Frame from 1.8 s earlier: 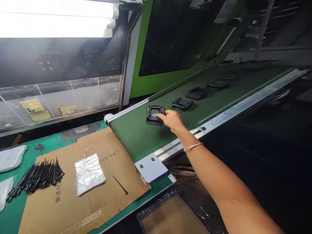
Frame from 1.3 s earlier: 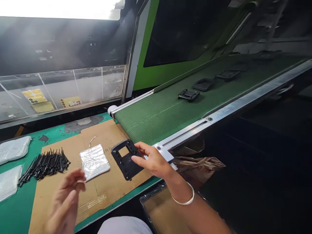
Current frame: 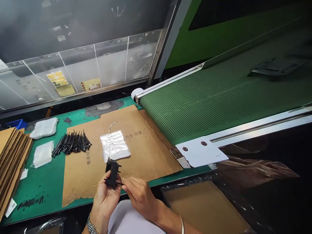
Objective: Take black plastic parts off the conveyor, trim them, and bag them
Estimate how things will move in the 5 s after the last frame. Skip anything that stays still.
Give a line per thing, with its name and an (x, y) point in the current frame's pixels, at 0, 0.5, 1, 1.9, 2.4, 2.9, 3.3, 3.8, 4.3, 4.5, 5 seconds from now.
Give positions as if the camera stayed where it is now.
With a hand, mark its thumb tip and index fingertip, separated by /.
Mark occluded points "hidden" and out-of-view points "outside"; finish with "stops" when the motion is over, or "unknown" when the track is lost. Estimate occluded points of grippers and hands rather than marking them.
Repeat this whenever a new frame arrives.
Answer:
black plastic frame part: (113, 174) (111, 178) (117, 186) (115, 184) (120, 192) (126, 218) (121, 209) (123, 188) (116, 180) (121, 187) (116, 184)
thin black trimming stick: (122, 185) (123, 174) (127, 183) (127, 194) (130, 177) (127, 192) (138, 215) (136, 185) (129, 178) (121, 172) (131, 195)
left hand: (111, 172)/(112, 170) (109, 178)/(109, 176) (116, 185)/(114, 182) (115, 178)/(114, 179) (119, 183)/(117, 183) (118, 203)/(117, 195) (114, 194)/(116, 188) (114, 176)/(113, 165) (115, 171)/(113, 170) (120, 177)/(117, 175) (115, 174)/(113, 173)
right hand: (125, 186)/(127, 194) (126, 175)/(129, 184) (129, 183)/(132, 193) (132, 198)/(134, 206) (131, 179)/(134, 190) (136, 192)/(136, 202) (144, 217)/(151, 223) (129, 189)/(131, 190) (136, 178)/(134, 188) (129, 173)/(131, 183) (136, 194)/(136, 204)

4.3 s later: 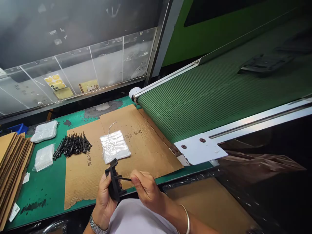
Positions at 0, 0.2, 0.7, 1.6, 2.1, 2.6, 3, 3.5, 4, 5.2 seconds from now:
black plastic frame part: (115, 181) (119, 187) (114, 184) (104, 192) (104, 192) (104, 183) (114, 175) (121, 174) stops
thin black trimming stick: (126, 179) (118, 173) (128, 195) (136, 156) (146, 157) (149, 157) stops
clear plastic bag: hidden hidden hidden hidden hidden hidden hidden (114, 145) (112, 147) (120, 182)
left hand: (114, 172)/(112, 171) (118, 177)/(116, 176) (113, 175)/(112, 174) (112, 186)/(112, 185) (112, 184)/(114, 181) (112, 181)/(111, 180) (116, 182)/(117, 183) (110, 183)/(110, 180) (108, 180)/(106, 177) (105, 170)/(107, 166)
right hand: (133, 178)/(132, 189) (126, 173)/(129, 183) (134, 194)/(135, 204) (142, 158)/(141, 163) (150, 162)/(149, 160) (110, 208)/(109, 188) (121, 173)/(118, 174) (115, 157)/(115, 156) (108, 140)/(108, 143) (122, 181)/(129, 182)

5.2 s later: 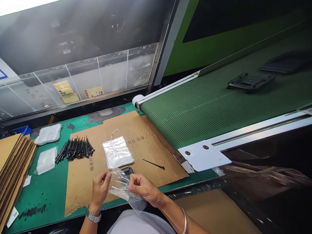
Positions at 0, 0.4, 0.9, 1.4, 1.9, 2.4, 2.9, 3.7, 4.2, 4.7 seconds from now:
black plastic frame part: (128, 175) (128, 175) (128, 175) (127, 181) (135, 170) (138, 174) (118, 197) (113, 178) (113, 173) (118, 171)
clear plastic bag: (125, 187) (135, 178) (123, 182) (108, 180) (109, 183) (113, 186) (117, 177) (113, 178) (115, 174) (123, 173)
left hand: (110, 174)/(112, 170) (124, 184)/(123, 190) (115, 178)/(112, 183) (99, 184)/(103, 176) (101, 187)/(104, 184) (102, 186)/(104, 182) (106, 179)/(108, 177) (120, 185)/(124, 182) (133, 196)/(138, 185) (139, 200)/(141, 186)
right hand: (128, 185)/(134, 187) (120, 196)/(132, 196) (127, 172)/(129, 177) (126, 180)/(127, 175) (134, 175)/(134, 183) (134, 183)/(136, 189) (121, 192)/(123, 199) (120, 181)/(122, 174) (121, 174)/(120, 173) (127, 173)/(128, 172)

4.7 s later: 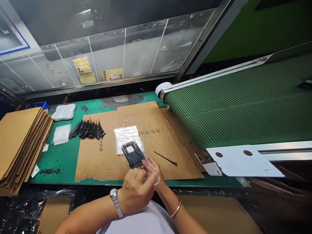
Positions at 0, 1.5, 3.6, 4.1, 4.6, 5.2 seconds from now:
black plastic frame part: (134, 155) (135, 173) hidden hidden hidden hidden
black plastic frame part: (308, 83) (308, 83) (308, 83) outside (151, 147) (125, 167)
clear plastic bag: (136, 159) (137, 176) hidden hidden hidden hidden
left hand: (152, 186)/(156, 175) (136, 164)/(135, 164) unknown
right hand: (141, 159)/(142, 159) (134, 182)/(139, 186) outside outside (174, 159)/(173, 156) (174, 159)/(174, 161)

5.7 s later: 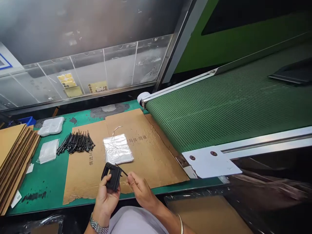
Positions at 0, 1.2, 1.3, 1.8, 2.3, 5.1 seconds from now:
black plastic frame part: (112, 177) (120, 186) (120, 185) (121, 189) (120, 187) (123, 175)
thin black trimming stick: (124, 172) (126, 178) (126, 182) (120, 192) (120, 194) (139, 177)
left hand: (111, 176)/(110, 175) (121, 184)/(120, 179) (121, 184)/(121, 175) (123, 183)/(125, 174) (120, 179)/(120, 171) (120, 167)/(120, 163)
right hand: (128, 175)/(127, 184) (132, 180)/(136, 188) (131, 183)/(134, 191) (128, 191)/(132, 199) (131, 195)/(134, 205) (145, 176)/(147, 191)

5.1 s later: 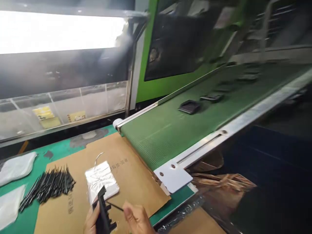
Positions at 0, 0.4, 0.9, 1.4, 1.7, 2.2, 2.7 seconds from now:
black plastic frame part: (104, 212) (105, 227) (99, 222) (101, 233) outside (91, 233) (98, 220)
thin black trimming stick: (117, 207) (102, 206) outside (106, 208) (107, 200) (132, 186) (129, 189)
left hand: (100, 202)/(101, 198) (103, 210)/(103, 212) (97, 207)/(96, 206) (96, 215)/(93, 203) (99, 225)/(108, 208) (98, 221)/(102, 212) (100, 225)/(100, 221)
right hand: (122, 205)/(128, 224) (111, 205)/(115, 218) outside (112, 209)/(116, 226) (114, 199)/(118, 214) (135, 191)/(135, 194) (101, 229)/(98, 214)

